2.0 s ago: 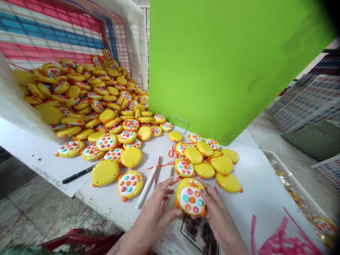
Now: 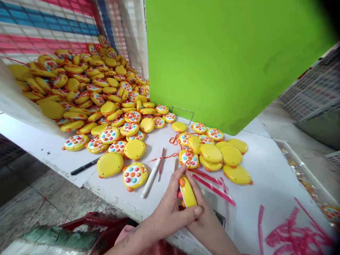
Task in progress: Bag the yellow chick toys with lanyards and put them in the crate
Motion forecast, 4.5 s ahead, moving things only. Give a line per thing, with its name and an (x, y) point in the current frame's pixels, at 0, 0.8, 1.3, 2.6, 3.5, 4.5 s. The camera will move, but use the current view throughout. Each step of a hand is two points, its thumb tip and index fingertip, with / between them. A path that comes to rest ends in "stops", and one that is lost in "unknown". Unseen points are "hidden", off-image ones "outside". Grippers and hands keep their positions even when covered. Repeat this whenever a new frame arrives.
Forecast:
yellow chick toy: (187, 193) (170, 208) (156, 204) (164, 190) stops
red craft knife: (161, 164) (161, 164) (160, 164) (169, 187) stops
left hand: (198, 208)/(185, 168) (180, 228)/(169, 178) (160, 210)/(155, 173) (176, 203)/(169, 175) (175, 204)/(170, 175) (174, 207)/(171, 176)
right hand: (181, 207)/(187, 172) (181, 223)/(174, 187) (162, 168)/(160, 170) (178, 194)/(168, 187) (180, 194)/(171, 190) (180, 196)/(171, 192)

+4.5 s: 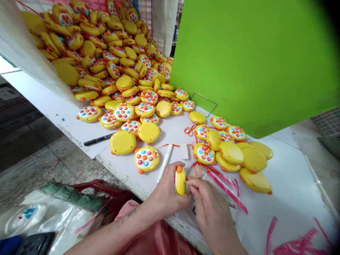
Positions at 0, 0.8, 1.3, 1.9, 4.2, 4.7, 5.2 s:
yellow chick toy: (180, 180) (180, 177) (180, 178) (179, 178) (234, 131) stops
yellow chick toy: (147, 158) (147, 158) (147, 158) (147, 158) (194, 189) (235, 148) (253, 137)
yellow chick toy: (149, 132) (149, 132) (149, 132) (149, 132) (149, 132) (148, 130) (170, 135)
red craft knife: (189, 182) (187, 178) (186, 176) (187, 177) (185, 163) stops
left hand: (188, 198)/(186, 166) (190, 193)/(187, 169) (188, 193)/(186, 171) (189, 193)/(186, 171) (201, 192)/(196, 165) (167, 149)/(164, 132) (173, 145)/(175, 132)
right hand: (197, 190)/(188, 184) (190, 179)/(184, 178) (188, 177)/(184, 176) (187, 178)/(183, 177) unknown

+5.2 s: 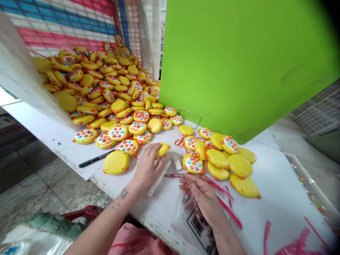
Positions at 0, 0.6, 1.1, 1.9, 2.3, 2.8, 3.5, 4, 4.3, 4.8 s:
yellow chick toy: (161, 149) (187, 180) (181, 186) (177, 185) (179, 183) (183, 182) (221, 150) stops
yellow chick toy: (116, 162) (116, 162) (116, 162) (116, 162) (116, 162) (116, 162) (165, 165) (188, 177) (189, 178) (186, 176)
left hand: (163, 158)/(164, 146) (191, 190)/(181, 164) (184, 181)/(182, 170) (181, 186)/(177, 171) (192, 205)/(175, 167) (160, 177)/(157, 159) (164, 167)/(160, 156) (190, 178)/(185, 162) (198, 195)/(184, 160) (184, 166)/(184, 163)
right hand: (192, 183)/(185, 174) (201, 179)/(193, 171) (194, 185)/(188, 171) (192, 196)/(187, 170) (197, 187)/(188, 171) (198, 185)/(193, 171) (196, 188)/(188, 172) (200, 181)/(195, 167) (199, 181)/(197, 166) (213, 177)/(193, 165)

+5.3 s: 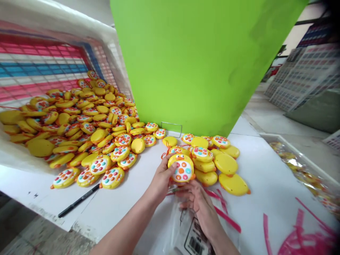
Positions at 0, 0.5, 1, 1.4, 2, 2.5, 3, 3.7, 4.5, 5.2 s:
yellow chick toy: (181, 169) (183, 195) (182, 198) (181, 174) (186, 142) stops
yellow chick toy: (149, 140) (149, 140) (149, 140) (149, 140) (149, 138) (174, 161) (181, 189) (180, 194) (174, 172) (190, 168)
left hand: (178, 162)/(176, 154) (182, 189)/(178, 179) (182, 192)/(177, 181) (181, 171)/(176, 161) (154, 141)/(155, 136) (172, 171)/(174, 157) (187, 203)/(173, 172) (189, 206)/(176, 174) (180, 179)/(169, 158) (159, 137)/(164, 132)
right hand: (198, 185)/(187, 176) (194, 187)/(188, 179) (194, 186)/(187, 180) (201, 182)/(186, 177) (195, 185)/(182, 181) (197, 184)/(188, 174) (193, 186)/(187, 177) (192, 188)/(185, 179) unknown

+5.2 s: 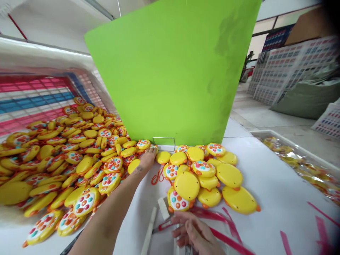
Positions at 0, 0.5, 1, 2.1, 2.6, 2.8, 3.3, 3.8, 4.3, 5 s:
yellow chick toy: (153, 149) (158, 201) (139, 225) (178, 231) (177, 229) (176, 229) (178, 167) (185, 168) stops
yellow chick toy: (133, 166) (133, 166) (133, 166) (133, 166) (133, 166) (133, 166) (133, 166) (148, 178) (176, 225) (175, 232)
left hand: (153, 155)/(157, 149) (153, 199)/(163, 191) (146, 212)/(145, 197) (186, 254)/(170, 203) (185, 249)/(170, 203) (187, 246)/(169, 203) (178, 175)/(168, 154) (153, 182)/(149, 168) (180, 231)/(171, 201) (179, 242)/(169, 202)
right hand: (188, 219)/(174, 215) (196, 211)/(183, 199) (190, 218)/(179, 209) (188, 222)/(182, 204) (184, 230)/(180, 202) (187, 226)/(180, 204) (190, 220)/(182, 201) (187, 223)/(175, 215) (186, 224)/(179, 205) (191, 219)/(183, 203)

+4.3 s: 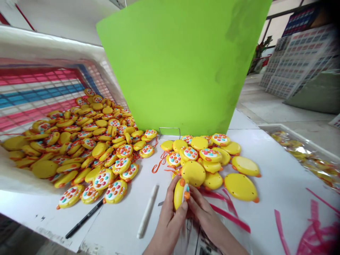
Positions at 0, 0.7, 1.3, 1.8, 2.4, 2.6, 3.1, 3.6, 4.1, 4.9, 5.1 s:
yellow chick toy: (180, 145) (180, 145) (180, 145) (180, 145) (181, 144) (183, 142) (188, 180) (187, 188) (188, 186) (142, 241) (140, 246)
yellow chick toy: (181, 194) (180, 200) (180, 201) (171, 187) (165, 168) stops
left hand: (184, 199)/(177, 178) (183, 207)/(174, 180) (190, 219)/(174, 179) (170, 185)/(164, 169) (178, 145)/(175, 137) (184, 147)/(179, 134) (185, 176)/(179, 161) (182, 185)/(180, 182) (177, 184)/(180, 181) (162, 232)/(166, 224) (163, 236)/(167, 225)
right hand: (189, 196)/(183, 183) (194, 192)/(186, 182) (188, 200)/(184, 181) (190, 197)/(183, 182) (187, 199)/(178, 193) (186, 201)/(176, 195) (192, 194)/(187, 181) (191, 198)/(185, 189) (191, 197)/(184, 193) (173, 202)/(167, 202) (168, 201)/(168, 204)

